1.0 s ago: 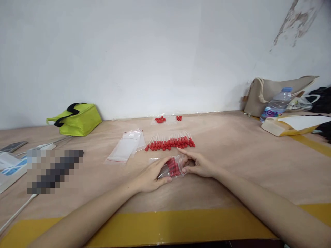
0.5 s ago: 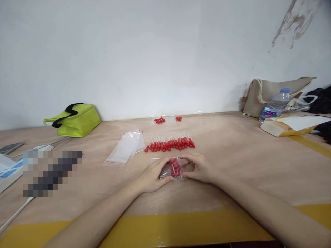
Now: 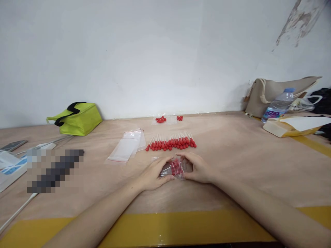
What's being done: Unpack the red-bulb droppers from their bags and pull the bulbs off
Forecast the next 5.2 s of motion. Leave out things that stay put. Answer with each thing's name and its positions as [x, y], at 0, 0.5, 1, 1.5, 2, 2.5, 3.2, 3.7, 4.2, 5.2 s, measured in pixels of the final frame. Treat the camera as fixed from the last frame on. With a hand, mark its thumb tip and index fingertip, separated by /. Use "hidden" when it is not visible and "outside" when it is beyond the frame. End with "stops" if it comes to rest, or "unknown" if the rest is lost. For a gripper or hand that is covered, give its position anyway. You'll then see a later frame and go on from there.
bunch of red-bulb droppers: [176, 170] [176, 168] [177, 168] [179, 165] [184, 165] [215, 136] [200, 141] stops
bunch of red-bulb droppers: [174, 164] [174, 162] [174, 162] [175, 162] [174, 162] [173, 163] [173, 163] [173, 163] [177, 164] [211, 139]
left hand: [173, 177]/[175, 158] [174, 176]/[175, 158] [174, 176]/[174, 158] [173, 176]/[174, 159] [172, 175]/[175, 159] [169, 173]/[173, 157] [169, 172]/[173, 158] [169, 172]/[173, 157] [171, 175]/[175, 160] [169, 175]/[177, 166]
right hand: [182, 175]/[176, 156] [179, 173]/[176, 156] [181, 174]/[173, 158] [183, 171]/[176, 156] [189, 169]/[182, 154] [214, 136]/[217, 135] [194, 148]/[196, 139] [195, 148]/[194, 143] [179, 172]/[177, 159] [213, 141]/[213, 137]

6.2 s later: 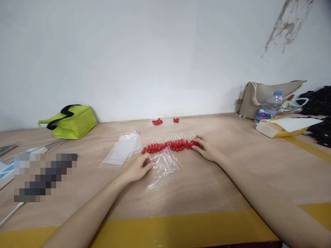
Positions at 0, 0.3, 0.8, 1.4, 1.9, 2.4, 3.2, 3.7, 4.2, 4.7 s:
clear zip bag: [163, 166] [127, 141] [126, 147] [121, 149] stops
red dropper bulb: hidden hidden hidden hidden hidden [155, 140] [167, 161] [167, 163] [156, 156] [156, 159]
clear glass dropper tube: hidden hidden hidden hidden hidden [163, 134] [175, 160] [175, 163] [177, 153] [174, 157]
left hand: [155, 163]/[151, 165] [123, 143]/[120, 145] [120, 145]/[112, 141] [159, 176]/[165, 161] [160, 154]/[160, 150] [153, 143]/[153, 144] [169, 166]/[171, 156] [166, 163]/[167, 165] [155, 158]/[159, 154] [159, 162]/[157, 160]
right hand: [194, 146]/[191, 140] [194, 147]/[192, 143] [195, 147]/[193, 136] [185, 179]/[176, 166] [184, 172]/[178, 163] [183, 169]/[178, 158] [177, 162]/[174, 161] [179, 163]/[178, 165] [183, 156]/[179, 153] [174, 171]/[172, 161]

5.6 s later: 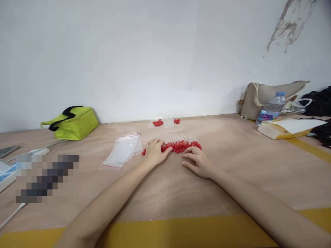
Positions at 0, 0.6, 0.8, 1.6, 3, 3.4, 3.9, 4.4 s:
red dropper bulb: hidden [163, 161] [167, 163] [168, 166] [154, 160] [154, 161] [152, 159] hidden
left hand: [171, 148]/[166, 146] [161, 163]/[164, 161] [165, 164]/[167, 162] [167, 167]/[168, 168] [159, 163]/[154, 158] [159, 166]/[154, 156] [153, 152]/[152, 148] [160, 149]/[160, 148]
right hand: [184, 163]/[181, 158] [182, 163]/[179, 151] [179, 167]/[176, 161] [180, 166]/[178, 166] [178, 169]/[178, 161] [177, 175]/[176, 162] [179, 172]/[177, 161] [179, 173]/[177, 162]

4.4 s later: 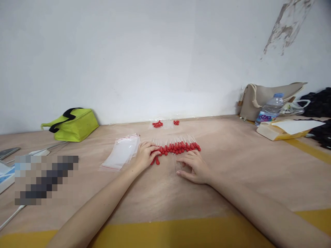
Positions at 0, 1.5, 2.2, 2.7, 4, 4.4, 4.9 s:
red dropper bulb: [155, 150] [168, 165] [168, 169] [156, 159] [151, 161] stops
clear glass dropper tube: hidden [174, 165] [175, 169] [179, 160] [178, 165] [176, 167] [176, 167]
left hand: [160, 151]/[160, 149] [166, 167]/[170, 165] [165, 169]/[168, 170] [154, 166]/[158, 165] [152, 157]/[149, 158] [159, 150]/[155, 149] [151, 147]/[151, 147]
right hand: [179, 174]/[177, 163] [176, 167]/[175, 166] [178, 168]/[177, 170] [186, 161]/[184, 162] [182, 175]/[179, 162] [183, 179]/[175, 162] [181, 172]/[177, 159]

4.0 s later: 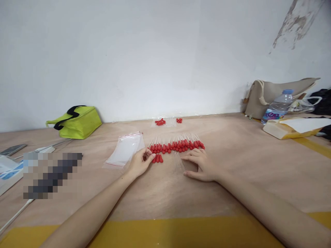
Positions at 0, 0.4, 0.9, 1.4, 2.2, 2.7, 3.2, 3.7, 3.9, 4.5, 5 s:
red dropper bulb: hidden [154, 148] [156, 143] [171, 161] [171, 166] [167, 167] [146, 149] [151, 158] [151, 158] hidden hidden
clear glass dropper tube: hidden hidden [164, 136] [180, 161] [179, 166] [181, 164] [188, 154] [181, 161] [180, 164] stops
left hand: [155, 154]/[152, 156] [162, 147]/[158, 147] [154, 145]/[154, 145] [167, 162]/[167, 163] [172, 167]/[172, 168] [167, 167]/[167, 170] [147, 151]/[147, 147] [153, 157]/[151, 157] [152, 156]/[151, 157] [162, 153]/[161, 150] [173, 144]/[170, 145]
right hand: [186, 174]/[182, 160] [187, 177]/[179, 160] [184, 170]/[180, 157] [182, 165]/[179, 161] [181, 166]/[179, 166] [185, 164]/[184, 166] [193, 156]/[189, 154] [183, 166]/[182, 162] [181, 173]/[179, 161] [182, 170]/[180, 159] [183, 169]/[183, 160]

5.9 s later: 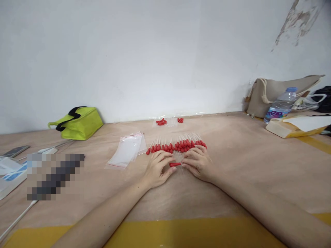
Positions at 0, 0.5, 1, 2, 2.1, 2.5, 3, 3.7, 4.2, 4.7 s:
red dropper bulb: [175, 165] [176, 167] [175, 168] [149, 157] [150, 156] [150, 158] [151, 160] hidden hidden hidden
clear glass dropper tube: [184, 163] [183, 167] [183, 168] [185, 156] [183, 156] [184, 162] [183, 164] [183, 164] hidden hidden
red-bulb glass dropper: hidden hidden hidden hidden hidden hidden [152, 147] [159, 145] [177, 163] [177, 168]
left hand: [175, 169]/[177, 161] [175, 169]/[174, 170] [174, 169]/[173, 172] [149, 160]/[146, 157] [151, 159]/[148, 157] [152, 156]/[150, 157] [158, 149]/[155, 147] [155, 149]/[155, 148] [170, 165]/[171, 165] [175, 169]/[175, 169]
right hand: [185, 165]/[182, 164] [184, 167]/[184, 169] [185, 168]/[185, 169] [191, 159]/[187, 158] [190, 160]/[186, 159] [184, 172]/[182, 162] [187, 164]/[185, 159] [187, 162]/[185, 144] [183, 164]/[179, 160] [182, 169]/[181, 168]

